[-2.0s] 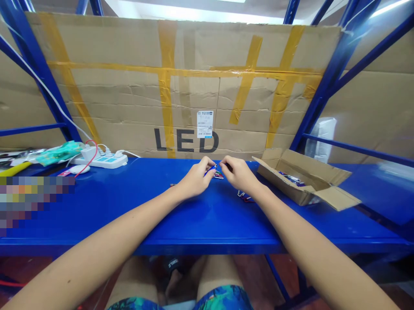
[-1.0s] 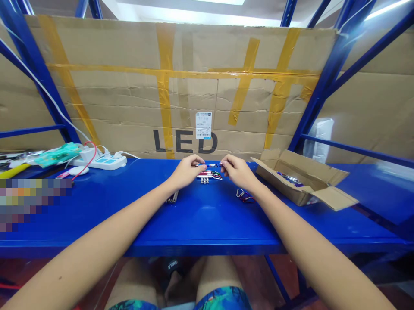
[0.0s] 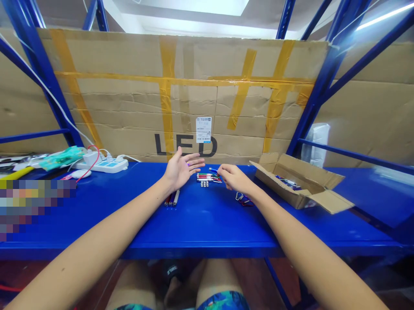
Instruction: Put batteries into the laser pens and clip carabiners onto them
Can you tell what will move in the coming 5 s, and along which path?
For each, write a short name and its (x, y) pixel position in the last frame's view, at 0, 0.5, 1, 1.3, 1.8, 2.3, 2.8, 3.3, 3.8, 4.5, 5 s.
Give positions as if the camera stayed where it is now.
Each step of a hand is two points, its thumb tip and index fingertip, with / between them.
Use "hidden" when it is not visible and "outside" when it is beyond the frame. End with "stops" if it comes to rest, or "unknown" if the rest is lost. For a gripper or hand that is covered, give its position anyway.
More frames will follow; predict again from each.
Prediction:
left hand: (180, 145)/(201, 154) (184, 146)/(203, 157) (188, 149)/(206, 159) (189, 149)/(205, 159) (186, 148)/(206, 160) (186, 147)/(206, 161) (185, 147)/(204, 159) stops
right hand: (218, 170)/(221, 177) (215, 174)/(220, 181) (216, 176)/(219, 182) (216, 177)/(219, 184) (216, 176)/(215, 184) (216, 176)/(216, 183) (216, 176)/(216, 184) (216, 175)/(217, 182) stops

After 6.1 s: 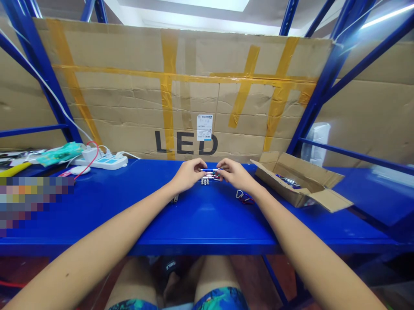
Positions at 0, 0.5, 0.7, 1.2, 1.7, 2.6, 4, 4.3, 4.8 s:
silver laser pen: (176, 198) (176, 198) (176, 198) (176, 198) (176, 198) (176, 198) (179, 192) (196, 183) (220, 171)
left hand: (206, 173)/(207, 170) (207, 170)/(206, 169) (205, 167)/(206, 166) (203, 167)/(205, 166) (203, 169)/(205, 170) (204, 168)/(206, 169) (181, 186)/(183, 186) (189, 183)/(189, 185) (206, 182)/(208, 185)
right hand: (217, 171)/(218, 169) (218, 171)/(219, 169) (218, 169)/(217, 169) (214, 168)/(213, 170) (214, 170)/(213, 173) (218, 169)/(213, 173) (175, 199)/(179, 201) (198, 201)/(196, 201) (223, 176)/(221, 175)

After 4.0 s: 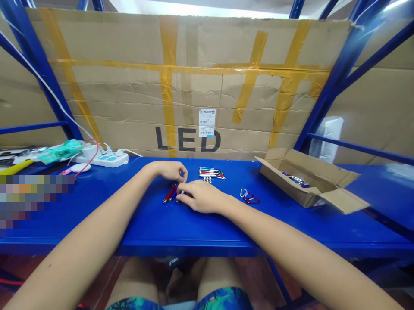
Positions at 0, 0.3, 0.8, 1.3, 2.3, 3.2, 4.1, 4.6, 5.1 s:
silver laser pen: (180, 191) (197, 182) (223, 169) (220, 173) stops
button cell battery: hidden hidden hidden hidden (200, 179) (213, 170) (213, 170) hidden hidden
left hand: (182, 184)/(184, 184) (190, 181)/(191, 183) (209, 181)/(211, 184) (204, 178)/(204, 182) (198, 181)/(202, 184) (209, 170)/(214, 171) (210, 169)/(212, 170) (215, 171)/(218, 173) (205, 181)/(203, 182)
right hand: (176, 198)/(180, 200) (200, 200)/(198, 200) (226, 174)/(225, 173) (223, 177)/(224, 178) (221, 175)/(220, 178) (217, 177)/(213, 178) (218, 178)/(218, 181) (217, 177)/(216, 180) (218, 175)/(214, 176)

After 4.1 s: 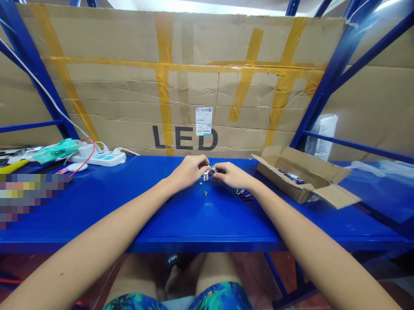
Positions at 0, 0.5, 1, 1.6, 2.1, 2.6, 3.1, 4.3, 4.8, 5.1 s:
small metal end cap: (206, 193) (206, 193) (206, 193) (206, 193) (206, 193) (208, 179) (209, 167) hidden hidden hidden
button cell battery: (201, 183) (201, 183) (200, 181) (207, 168) (211, 170) hidden hidden hidden hidden hidden
left hand: (206, 167)/(208, 168) (212, 169)/(214, 171) (201, 179)/(200, 180) (205, 169)/(207, 170) (208, 172)/(210, 174) (207, 181)/(208, 184) (210, 167)/(210, 170) stops
right hand: (214, 175)/(214, 178) (213, 175)/(212, 178) (215, 172)/(210, 174) (215, 176)/(216, 179) (217, 174)/(214, 177) (216, 172)/(216, 170) (212, 171)/(211, 170) (214, 167)/(214, 173) (212, 171)/(219, 169) (211, 170)/(217, 171)

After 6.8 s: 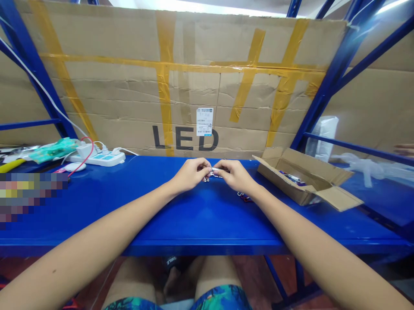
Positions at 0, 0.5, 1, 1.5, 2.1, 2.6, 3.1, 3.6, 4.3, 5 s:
silver laser pen: (214, 170) (217, 173) (219, 172) (205, 160) (208, 165) stops
silver carabiner: (240, 194) (240, 194) (240, 194) (240, 194) (234, 188) (218, 167) stops
left hand: (212, 169)/(211, 173) (212, 173)/(216, 175) (213, 170)/(217, 173) (206, 157)/(201, 158) (215, 163)/(214, 167) (213, 168)/(215, 164) (211, 165)/(214, 163) (214, 167)/(215, 164) stops
right hand: (214, 170)/(213, 174) (216, 174)/(218, 178) (219, 172)/(219, 176) (229, 170)/(240, 177) (227, 188)/(231, 189) (217, 170)/(219, 169) (218, 165)/(210, 166) (217, 165)/(210, 165) (221, 170)/(210, 162) (213, 168)/(212, 163)

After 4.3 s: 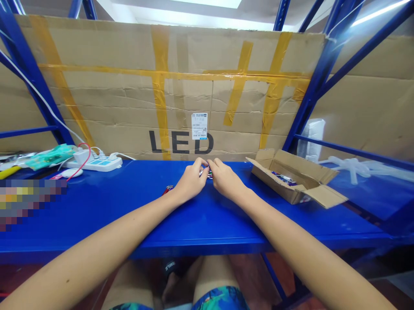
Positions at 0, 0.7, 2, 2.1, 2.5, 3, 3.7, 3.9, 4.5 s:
left hand: (208, 169)/(208, 168) (207, 168)/(208, 169) (178, 141)/(202, 150) (177, 141)/(202, 150) (181, 143)/(202, 153) (183, 144)/(204, 155) stops
right hand: (216, 172)/(205, 165) (208, 170)/(206, 166) (208, 171)/(214, 176) (209, 171)/(216, 176) (212, 169)/(216, 177) stops

